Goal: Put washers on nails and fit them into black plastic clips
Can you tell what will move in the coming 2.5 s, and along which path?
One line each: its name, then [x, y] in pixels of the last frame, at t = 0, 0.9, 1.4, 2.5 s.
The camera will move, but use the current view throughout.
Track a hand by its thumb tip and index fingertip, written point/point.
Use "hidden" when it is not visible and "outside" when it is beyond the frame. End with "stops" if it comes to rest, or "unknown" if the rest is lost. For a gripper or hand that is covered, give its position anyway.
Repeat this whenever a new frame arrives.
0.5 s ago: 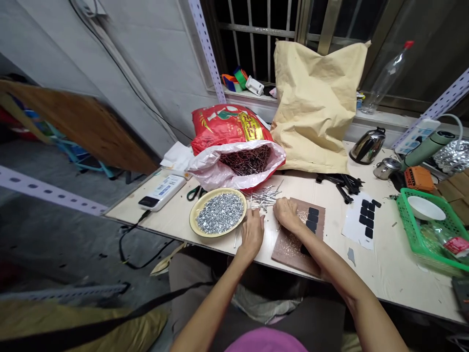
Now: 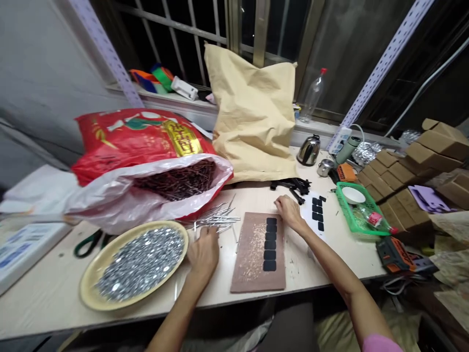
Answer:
pile of black plastic clips: [294, 186] [292, 184] [280, 195] [280, 195]
small bunch of black plastic clips: hidden [268, 200] [255, 186] [249, 184]
left hand: [211, 234]/[216, 229] [275, 199]/[269, 210] [259, 187]/[257, 197] [250, 185]/[252, 194]
right hand: [278, 200]/[277, 202] [296, 190]/[296, 181] [269, 132]/[280, 115] [273, 97]/[273, 96]

